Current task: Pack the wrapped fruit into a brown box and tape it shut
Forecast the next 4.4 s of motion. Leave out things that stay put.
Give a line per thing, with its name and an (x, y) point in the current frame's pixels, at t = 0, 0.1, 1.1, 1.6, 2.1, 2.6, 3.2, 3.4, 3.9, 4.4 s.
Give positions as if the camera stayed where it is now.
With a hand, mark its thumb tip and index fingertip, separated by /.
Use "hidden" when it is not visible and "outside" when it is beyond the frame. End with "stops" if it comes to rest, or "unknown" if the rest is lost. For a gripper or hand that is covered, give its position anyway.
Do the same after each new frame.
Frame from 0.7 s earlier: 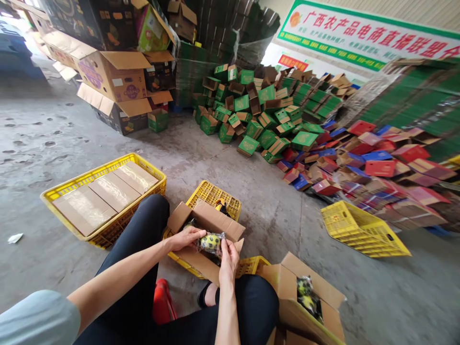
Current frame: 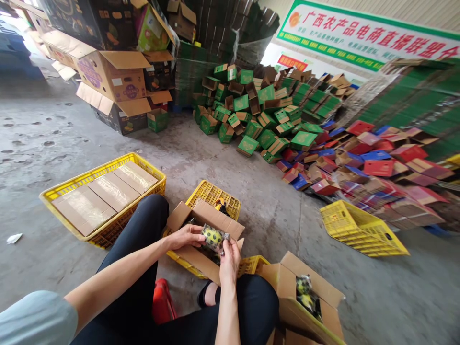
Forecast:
left hand: (206, 239)/(211, 235) (205, 238)/(211, 234) (202, 221)/(205, 231) (202, 235)/(205, 220) (204, 232)/(206, 228) (203, 224)/(204, 223) (204, 227)/(204, 233) (202, 233)/(203, 231) (203, 236)/(204, 229) (204, 233)/(207, 219)

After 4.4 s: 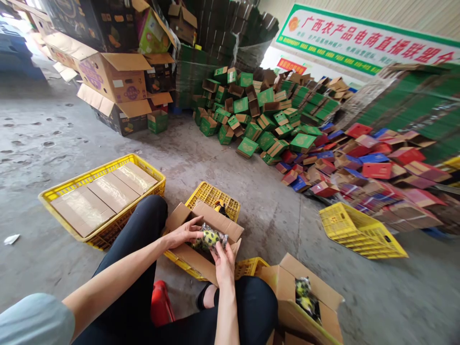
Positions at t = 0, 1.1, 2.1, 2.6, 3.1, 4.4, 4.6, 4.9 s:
right hand: (218, 241)/(219, 234) (227, 240)/(221, 237) (220, 240)/(226, 230) (217, 242)/(219, 233) (211, 247)/(209, 248) (215, 241)/(213, 236) (214, 240)/(214, 232) (211, 241)/(212, 231)

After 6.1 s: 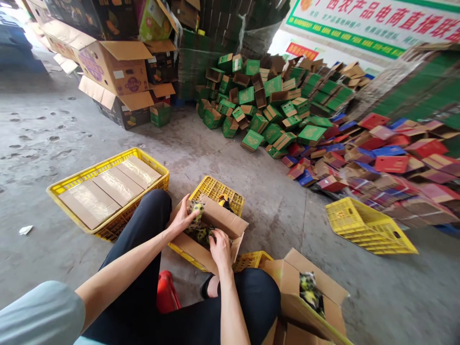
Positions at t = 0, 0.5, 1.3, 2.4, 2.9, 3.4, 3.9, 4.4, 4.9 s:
plastic-wrapped green fruit with black dots: hidden hidden (219, 247) (216, 235) (216, 236) (214, 236) (214, 235) (214, 233) (207, 234)
left hand: (200, 209)/(192, 194) (200, 219)/(205, 212) (207, 242)/(213, 234) (214, 241)/(219, 232) (213, 236)/(217, 226) (210, 232)/(215, 227) (209, 225)/(206, 227) (209, 223)/(206, 226) (208, 223)/(209, 223)

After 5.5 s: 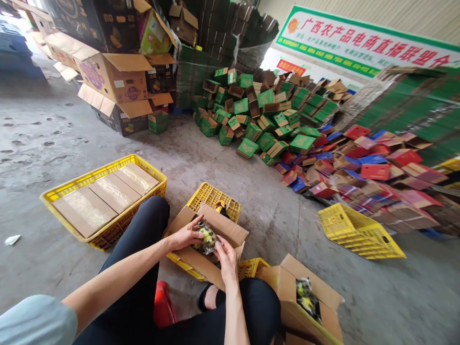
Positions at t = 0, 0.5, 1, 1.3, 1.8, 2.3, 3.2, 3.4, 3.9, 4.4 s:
left hand: (205, 235)/(206, 216) (206, 234)/(209, 233) (206, 237)/(209, 225) (206, 235)/(208, 227) (206, 240)/(210, 229) (206, 232)/(207, 226) (206, 234)/(206, 229) stops
right hand: (217, 241)/(215, 235) (218, 241)/(218, 232) (215, 244)/(217, 233) (218, 243)/(219, 231) (220, 242)/(220, 242) (223, 241)/(224, 243) (224, 239)/(224, 232) (218, 240)/(219, 233) stops

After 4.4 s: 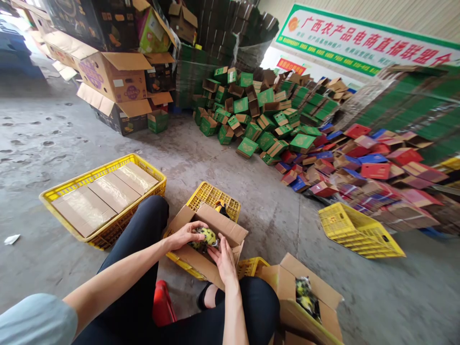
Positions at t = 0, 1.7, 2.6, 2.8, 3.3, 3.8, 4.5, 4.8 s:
plastic-wrapped green fruit with black dots: (206, 238) (200, 230) (198, 232) (195, 227) (196, 224) hidden hidden hidden
plastic-wrapped green fruit with black dots: hidden hidden hidden hidden (213, 245) (207, 241) stops
left hand: (205, 238)/(208, 229) (198, 233)/(204, 220) (197, 236)/(200, 229) (195, 232)/(200, 227) (190, 230)/(199, 229) (206, 242)/(211, 239) (203, 236)/(205, 234) (203, 235)/(204, 235)
right hand: (222, 238)/(218, 232) (215, 239)/(215, 239) (211, 240)/(211, 236) (208, 243)/(208, 240) (213, 238)/(211, 236) (225, 249)/(220, 241) (209, 246)/(211, 235) (210, 247)/(211, 235)

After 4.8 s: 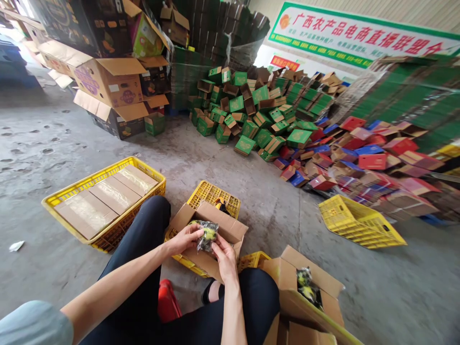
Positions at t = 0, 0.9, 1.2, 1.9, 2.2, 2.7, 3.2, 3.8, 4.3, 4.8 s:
left hand: (203, 231)/(205, 232) (202, 228)/(199, 234) (200, 226)/(198, 231) (204, 233)/(206, 226) (203, 229)/(199, 234) (202, 228)/(198, 232) (200, 227)/(195, 229) (202, 232)/(197, 232) (204, 237)/(208, 227) (205, 237)/(203, 231)
right hand: (212, 242)/(212, 231) (220, 239)/(220, 233) (215, 243)/(217, 232) (222, 239)/(221, 239) (222, 239)/(222, 242) (223, 237)/(223, 238) (216, 239)/(217, 231) (218, 237)/(214, 236) (221, 238)/(217, 235) (211, 240)/(212, 236)

